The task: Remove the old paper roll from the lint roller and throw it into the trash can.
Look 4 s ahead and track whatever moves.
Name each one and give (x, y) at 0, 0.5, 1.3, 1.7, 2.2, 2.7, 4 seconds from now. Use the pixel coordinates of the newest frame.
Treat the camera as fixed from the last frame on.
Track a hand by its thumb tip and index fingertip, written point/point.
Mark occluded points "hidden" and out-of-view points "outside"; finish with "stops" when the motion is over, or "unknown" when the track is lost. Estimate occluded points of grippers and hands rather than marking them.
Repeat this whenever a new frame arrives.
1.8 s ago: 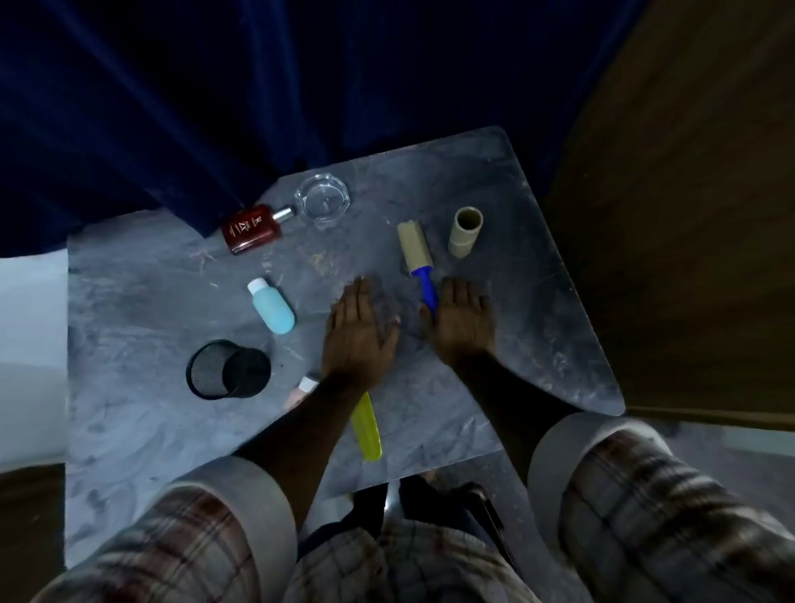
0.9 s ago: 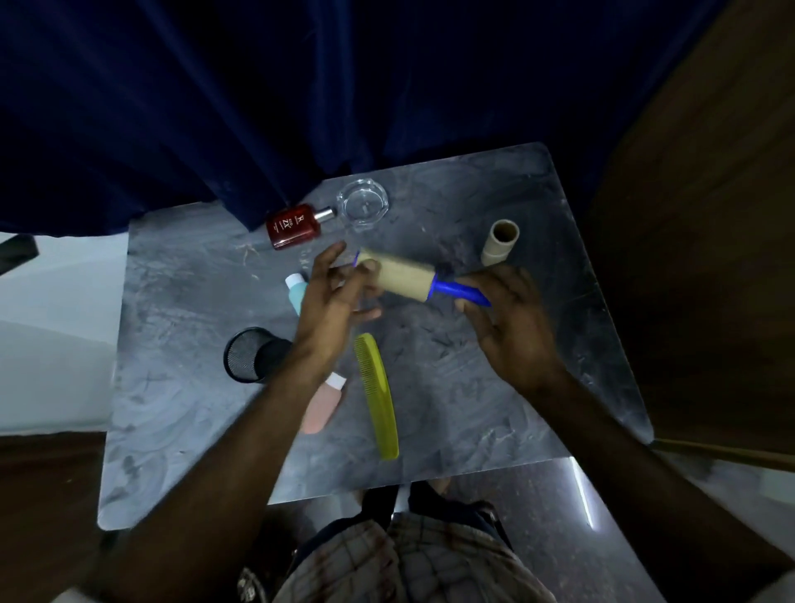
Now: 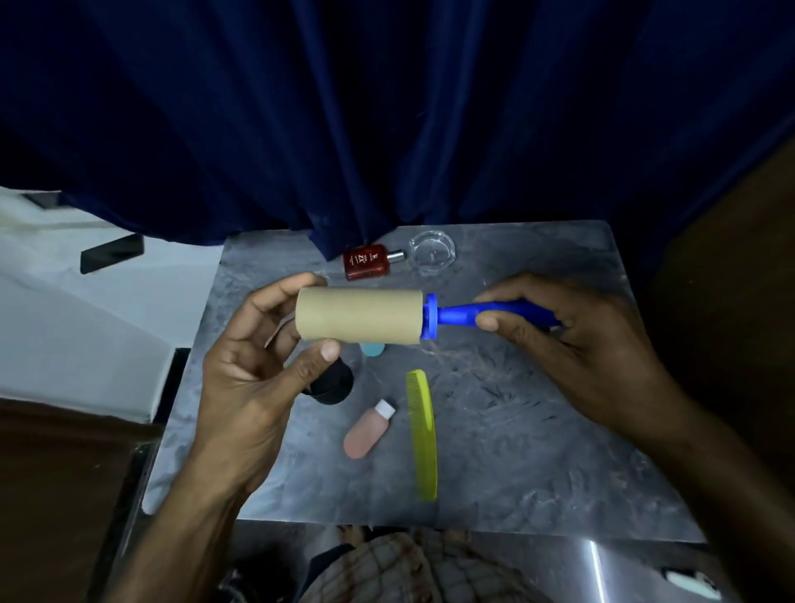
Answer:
blue lint roller handle: (442, 316) (273, 333) (21, 419) outside outside outside outside
plain brown paper roll: (360, 316) (231, 356) outside outside outside outside hidden
left hand: (331, 353)/(311, 289) (152, 352)/(189, 325) outside outside outside outside outside
right hand: (490, 316)/(479, 305) (326, 338)/(317, 303) (55, 393)/(74, 385) outside/(4, 467) outside outside outside

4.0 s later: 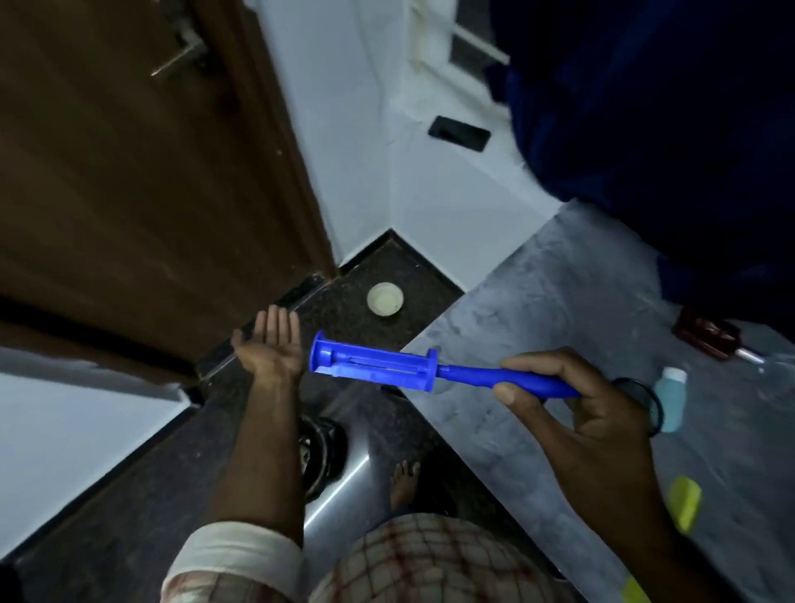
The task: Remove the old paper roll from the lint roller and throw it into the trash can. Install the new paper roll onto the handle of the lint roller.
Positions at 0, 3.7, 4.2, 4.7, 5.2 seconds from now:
blue lint roller handle: (443, 372) outside hidden hidden hidden

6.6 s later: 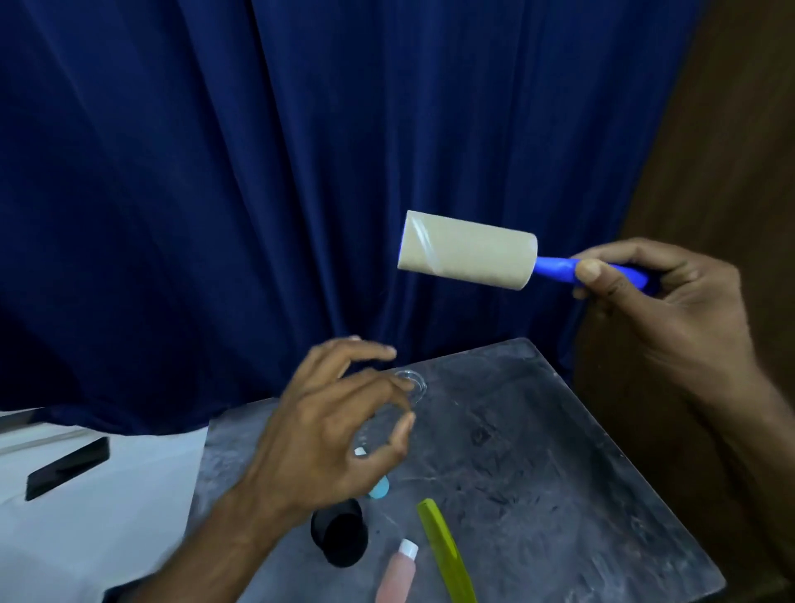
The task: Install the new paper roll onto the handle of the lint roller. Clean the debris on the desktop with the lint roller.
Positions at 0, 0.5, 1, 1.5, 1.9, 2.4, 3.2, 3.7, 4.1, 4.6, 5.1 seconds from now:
blue lint roller handle: (544, 266) (475, 436) (451, 457) (442, 460) (449, 459) (497, 445) (584, 442) (558, 440) (494, 443) (449, 460) (472, 451)
paper roll with white stripe: (467, 250) (464, 407) (437, 433) (431, 433) (438, 432) (487, 419) (576, 415) (549, 412) (483, 417) (435, 434) (459, 425)
left hand: (406, 406)/(401, 405) (435, 471)/(418, 434) (441, 476)/(403, 419) (440, 481)/(403, 420) stops
right hand: (584, 264)/(572, 263) (481, 469)/(479, 472) (459, 470)/(468, 467) (451, 499)/(466, 482) (456, 490)/(464, 477) (500, 462)/(512, 461) (579, 459)/(591, 461) (555, 456)/(565, 456) (498, 458)/(508, 453) (457, 487)/(467, 480) (476, 468)/(486, 466)

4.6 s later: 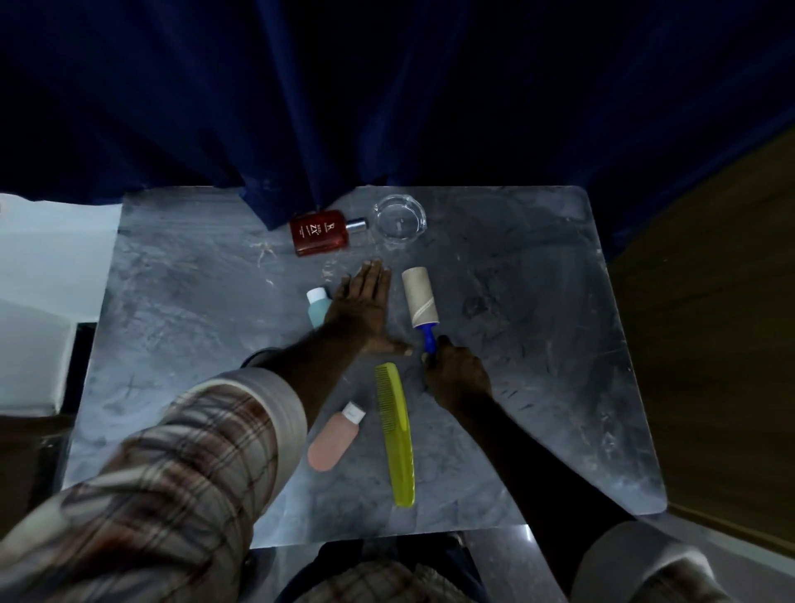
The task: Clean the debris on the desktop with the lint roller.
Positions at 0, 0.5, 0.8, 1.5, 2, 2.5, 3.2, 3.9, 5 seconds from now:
blue lint roller handle: (427, 331) (459, 326) (524, 326) (606, 344) (538, 325) (436, 327) (503, 324) (611, 347) (423, 343)
paper roll with white stripe: (420, 296) (454, 292) (525, 292) (616, 314) (540, 291) (428, 294) (503, 290) (620, 315) (413, 309)
right hand: (428, 364)/(442, 357) (457, 348)/(470, 345) (518, 347)/(528, 347) (593, 364)/(602, 363) (530, 349)/(539, 349) (438, 360)/(448, 352) (499, 352)/(510, 351) (599, 365)/(610, 361) (426, 367)/(434, 360)

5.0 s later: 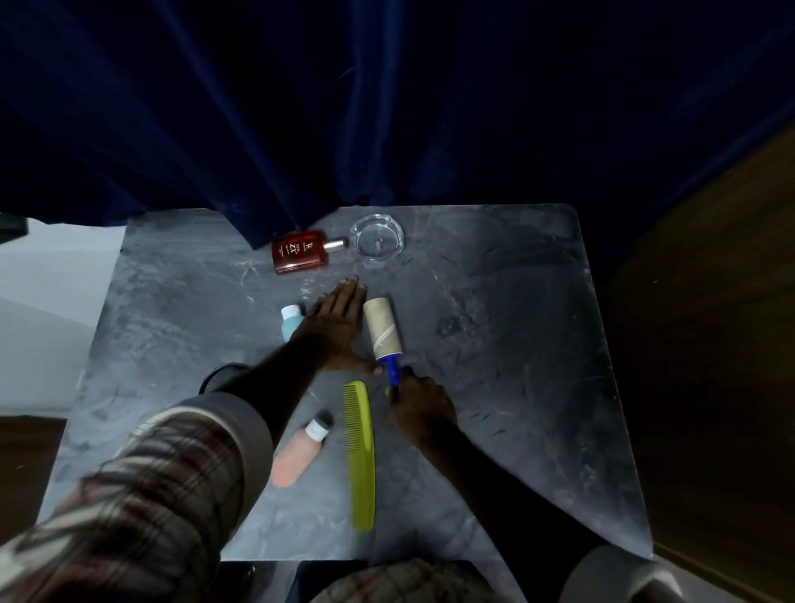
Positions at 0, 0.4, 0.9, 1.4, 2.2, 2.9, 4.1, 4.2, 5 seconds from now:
blue lint roller handle: (391, 362) (462, 348) (583, 369) (555, 359) (396, 353) (554, 353) (422, 345) (410, 348) (443, 345)
paper roll with white stripe: (383, 327) (459, 314) (588, 335) (560, 323) (387, 320) (559, 318) (415, 311) (401, 314) (440, 309)
right hand: (392, 386)/(403, 379) (460, 374)/(470, 373) (570, 391)/(581, 390) (545, 381)/(555, 379) (401, 379)/(410, 375) (540, 375)/(551, 374) (424, 378)/(433, 374) (413, 381)/(421, 376) (445, 376)/(448, 377)

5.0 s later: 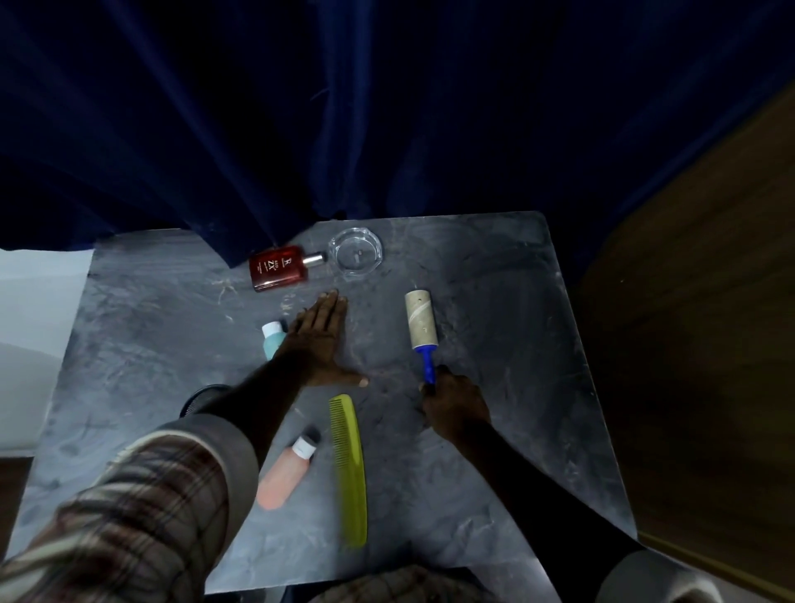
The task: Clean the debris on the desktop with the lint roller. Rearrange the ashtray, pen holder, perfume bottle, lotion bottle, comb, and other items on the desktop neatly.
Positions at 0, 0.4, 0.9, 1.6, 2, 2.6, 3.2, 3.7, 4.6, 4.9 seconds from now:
blue lint roller handle: (426, 353) (420, 352) (417, 352) (406, 354) stops
paper roll with white stripe: (421, 318) (417, 317) (412, 317) (402, 320) stops
clear glass ashtray: (355, 251) (355, 251) (355, 251) (355, 251) (358, 253) (161, 323) (133, 310) (132, 303) (99, 304) (99, 304)
black mesh pen holder: (204, 400) (204, 400) (204, 400) (204, 400) (204, 400) (204, 400) (204, 400) (204, 400) (178, 410) (114, 354)
left hand: (369, 380)/(340, 293) (369, 380)/(340, 293) (369, 380)/(342, 298) (339, 262)/(336, 272) (346, 263)/(340, 273) (142, 337)/(129, 352) (126, 320)/(115, 338) (129, 308)/(121, 327) (190, 440)/(170, 381) (134, 375)/(94, 344)
right hand: (430, 384)/(433, 385) (419, 379)/(437, 385) (411, 379)/(432, 386) (381, 237)/(394, 236) (378, 251)/(390, 245) (189, 321)/(208, 320) (168, 310)/(178, 304) (171, 303)/(183, 300) (207, 402)/(207, 385) (142, 350)/(143, 338)

